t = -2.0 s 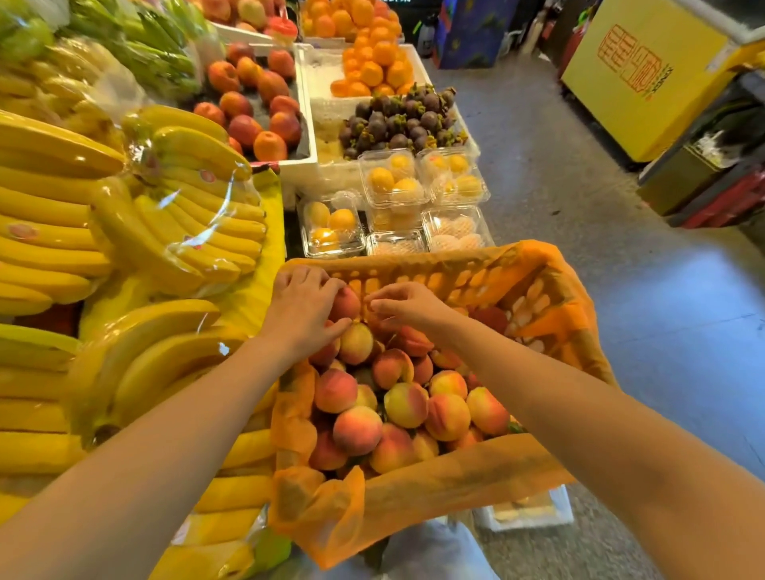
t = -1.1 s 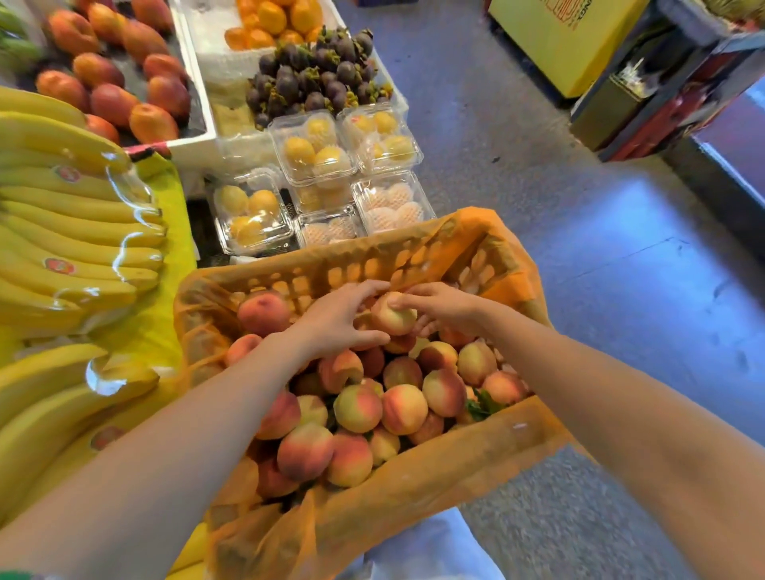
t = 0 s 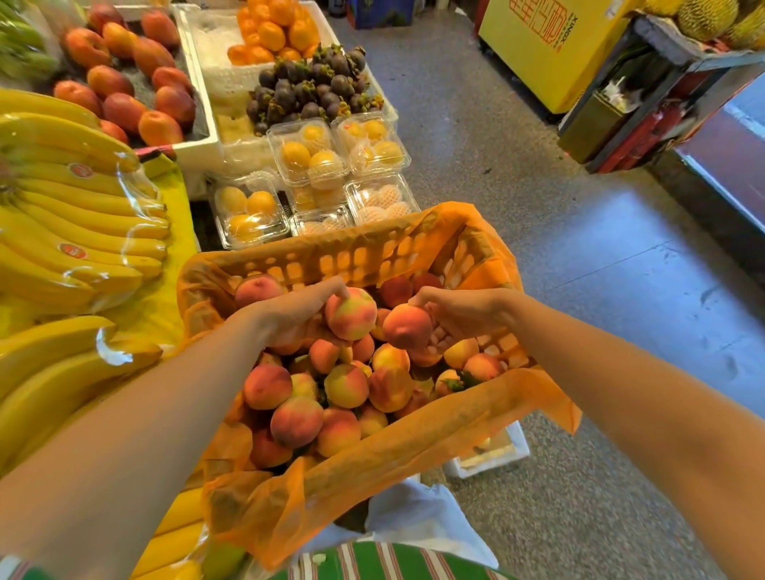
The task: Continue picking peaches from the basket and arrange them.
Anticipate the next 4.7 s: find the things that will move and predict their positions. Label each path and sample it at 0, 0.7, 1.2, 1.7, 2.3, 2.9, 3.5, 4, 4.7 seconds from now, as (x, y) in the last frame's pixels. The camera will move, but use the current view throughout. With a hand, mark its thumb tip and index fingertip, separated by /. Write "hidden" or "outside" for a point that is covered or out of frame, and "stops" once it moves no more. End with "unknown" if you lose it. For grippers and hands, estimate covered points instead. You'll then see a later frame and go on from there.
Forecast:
red peach with a yellow-green stripe: (351, 313) (320, 379) (331, 393) stops
red and yellow peach: (408, 326) (386, 390) (375, 415) stops
pinkish-orange peach: hidden hidden hidden (384, 324) (395, 314) (365, 321) (355, 315) (347, 313) (301, 355)
peach with red and yellow sides: hidden hidden hidden (424, 346) (424, 346) (424, 347) (417, 330) (398, 314) (350, 327)
left hand: (353, 297)/(355, 302) (328, 407)/(345, 360) (372, 386)/(365, 377) (379, 385)/(382, 387) (365, 324)/(368, 305) (382, 326)/(375, 307) (360, 316)/(357, 314) (362, 304)/(369, 297) (313, 350)/(319, 322)
right hand: (405, 304)/(404, 337) (376, 377)/(376, 369) (382, 378)/(379, 385) (386, 317)/(392, 305) (388, 303)/(388, 305) (415, 347)/(406, 328) (408, 329)/(407, 315) (396, 287)/(383, 331) (347, 322)/(350, 311)

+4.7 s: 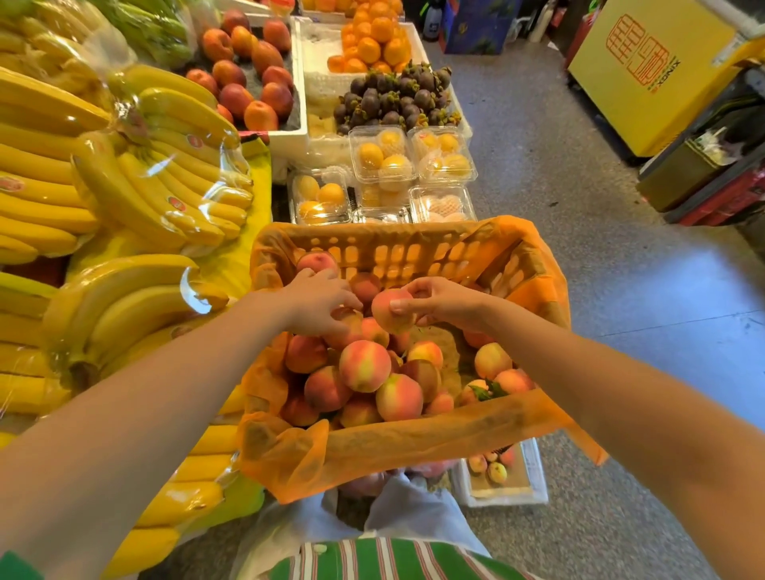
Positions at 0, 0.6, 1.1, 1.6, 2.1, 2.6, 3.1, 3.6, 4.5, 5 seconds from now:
peach with red and yellow sides: (393, 310) (370, 297) hidden hidden hidden hidden hidden hidden (369, 296) (369, 296)
pale yellow blushed peach: (441, 293) (441, 293) (441, 293) (436, 299) (439, 298) (409, 299) (407, 297) (406, 303) (320, 384) (293, 405)
yellow-green and red peach: (424, 356) (424, 356) (424, 356) (424, 356) (424, 356) (424, 355) (433, 335) (447, 339) (383, 373) (343, 402)
left hand: (355, 325)/(365, 302) (358, 301)/(374, 268) (398, 289)/(401, 279) (403, 302)/(409, 290) (428, 318)/(438, 277) (417, 319)/(411, 284) (414, 312)/(405, 288) (407, 323)/(412, 289) (319, 410)/(322, 358) (292, 416)/(299, 370)
right hand: (391, 306)/(394, 299) (374, 286)/(378, 286) (443, 301)/(450, 288) (429, 311)/(453, 295) (442, 276)/(444, 313) (419, 349)/(427, 343) (430, 319)/(432, 330) (446, 321)/(444, 341) (383, 364)/(380, 357) (334, 406)/(322, 378)

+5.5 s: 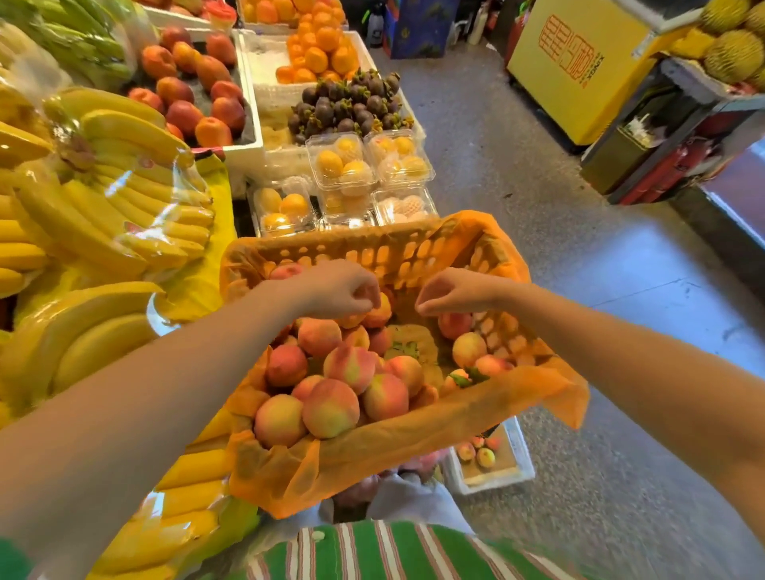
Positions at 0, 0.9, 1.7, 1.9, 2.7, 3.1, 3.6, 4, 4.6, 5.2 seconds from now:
lobed peach with green leaves: (490, 367) (496, 371) (427, 318) (407, 315) (383, 319) (378, 322) (374, 335) (311, 346) (299, 367) (299, 367)
yellow-orange peach: (469, 349) (469, 349) (469, 349) (467, 357) (461, 387) (450, 371) (438, 359) (404, 326) (299, 304) hidden
pale orange peach: (457, 383) (457, 383) (457, 383) (457, 383) (457, 383) (457, 383) (457, 383) (457, 383) (457, 383) (431, 347)
left hand: (373, 304)/(379, 306) (400, 354)/(406, 342) (431, 324)/(430, 290) (403, 325)/(410, 288) (382, 341)/(402, 302) (373, 345)/(394, 304) (366, 357)/(391, 315) (300, 372)/(326, 326) (274, 290)/(275, 277) (386, 310)/(386, 302)
right hand: (416, 309)/(416, 311) (488, 382)/(485, 365) (421, 286)/(422, 337) (431, 353)/(438, 356) (462, 386)/(439, 372) (459, 379)/(435, 358) (439, 349)/(427, 354) (411, 325)/(391, 314) (299, 304)/(304, 288) (445, 354)/(424, 337)

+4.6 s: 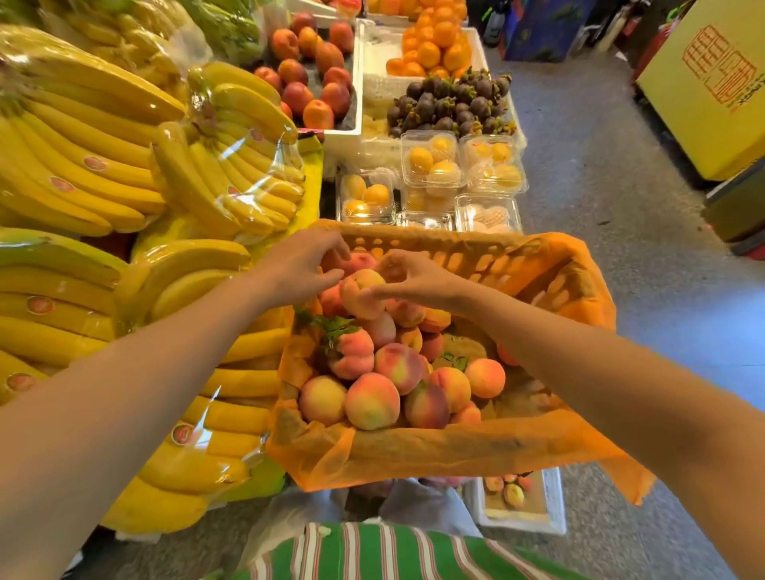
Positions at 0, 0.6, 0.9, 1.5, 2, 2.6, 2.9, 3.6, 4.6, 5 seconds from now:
yellow-orange peach: (365, 293) hidden hidden hidden hidden hidden hidden (334, 314) stops
pale orange peach: (484, 378) (486, 370) (484, 372) (472, 308) (447, 307) (441, 304) (437, 301) (442, 294) (425, 296) (448, 291)
red peach with a yellow patch: (516, 340) (516, 340) (516, 340) (516, 340) (509, 351) (509, 355) (501, 364) (496, 336) (479, 352) (475, 342)
left hand: (345, 274)/(348, 262) (448, 318)/(449, 310) (427, 334)/(443, 315) (470, 333)/(479, 300) (446, 333)/(456, 304) (445, 330)/(457, 301) (440, 328)/(452, 296) (439, 319)/(467, 300) (427, 320)/(449, 295) (450, 312)/(465, 296)
right hand: (365, 293)/(372, 278) (498, 378)/(479, 355) (488, 397)/(466, 358) (472, 302)/(464, 327) (509, 350)/(492, 332) (508, 372)/(493, 342) (498, 375)/(487, 347) (487, 352)/(484, 319) (469, 356)/(483, 343) (491, 338)/(500, 332)

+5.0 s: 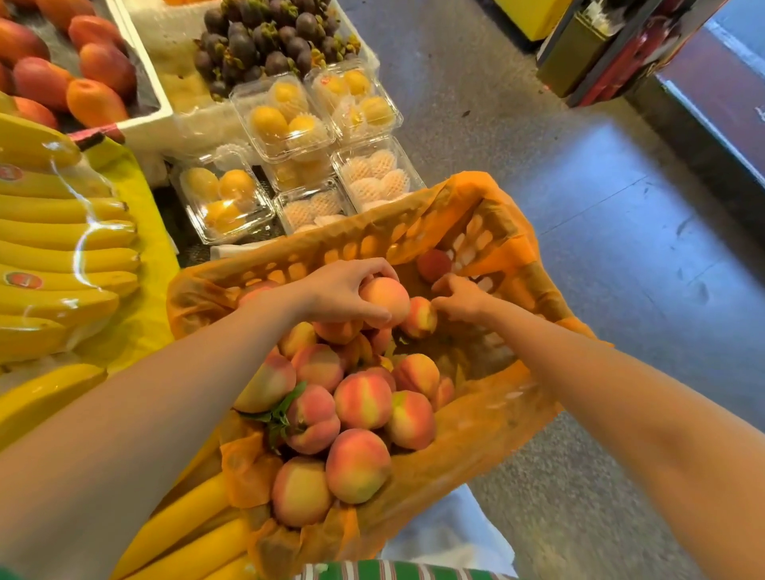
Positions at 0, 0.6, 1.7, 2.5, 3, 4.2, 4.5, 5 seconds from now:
red and yellow peach: (410, 420) (410, 420) (410, 420) (410, 420) (410, 420) (461, 340) (463, 318) (461, 313)
pale orange peach: (384, 301) (380, 290) (398, 288) (459, 353) (474, 356) stops
dark red peach: (434, 264) (403, 274) hidden (401, 282) (401, 282) (401, 282) (401, 282) hidden
left hand: (393, 318)/(398, 285) (392, 297)/(389, 274) (411, 304)/(395, 261) (340, 271)/(337, 235) (317, 425)/(329, 382) (382, 378)/(383, 364) (371, 331)/(374, 323) (347, 340)/(355, 291)
right hand: (433, 302)/(437, 290) (404, 287)/(426, 262) (414, 261)/(408, 273) (457, 361)/(447, 336) (376, 414)/(346, 378) (466, 346)/(434, 321) (469, 319)/(444, 303) (372, 326)/(364, 289)

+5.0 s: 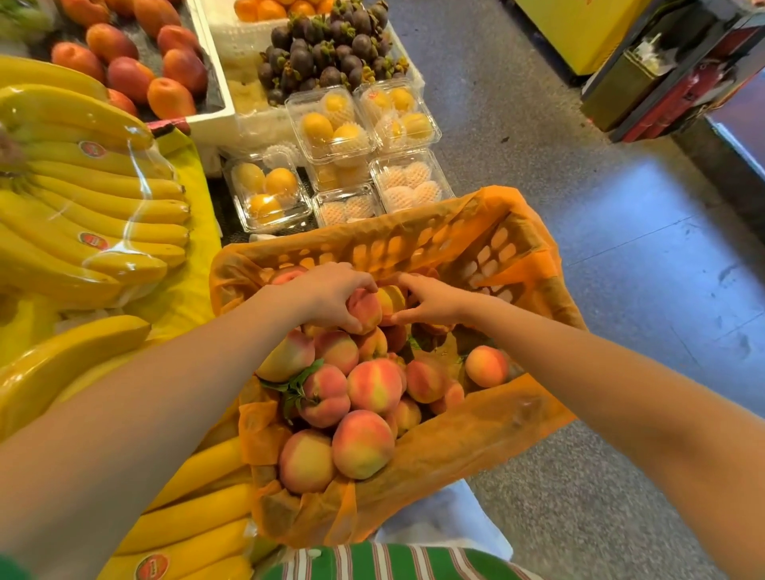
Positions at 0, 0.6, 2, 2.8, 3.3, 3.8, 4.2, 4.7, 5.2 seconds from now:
red peach with a yellow-green stripe: (375, 385) (375, 385) (375, 385) (395, 376) (472, 348) stops
peach with red and yellow sides: (362, 310) (410, 295) hidden hidden hidden hidden hidden hidden hidden
lobed peach with green leaves: (323, 396) (323, 396) (323, 396) (339, 374) (400, 340) (430, 317) (448, 300) (478, 315) (474, 307)
yellow peach with a red blush: (391, 303) (456, 280) (448, 283) stops
small yellow-orange peach: hidden hidden hidden hidden hidden hidden hidden (418, 292) (415, 310)
left hand: (366, 330)/(378, 286) (419, 304)/(415, 272) (370, 342)/(364, 330) (331, 409)/(359, 338) (395, 367)/(407, 314) (435, 337)/(440, 312) (455, 313)/(446, 306) (444, 300)/(441, 296) (420, 294)/(418, 280)
right hand: (390, 322)/(387, 288) (447, 291)/(458, 260) (377, 351)/(371, 339) (399, 380)/(387, 350) (471, 354)/(459, 325) (477, 347)/(453, 322) (446, 327)/(430, 282) (477, 330)/(465, 298) (482, 318)/(463, 286)

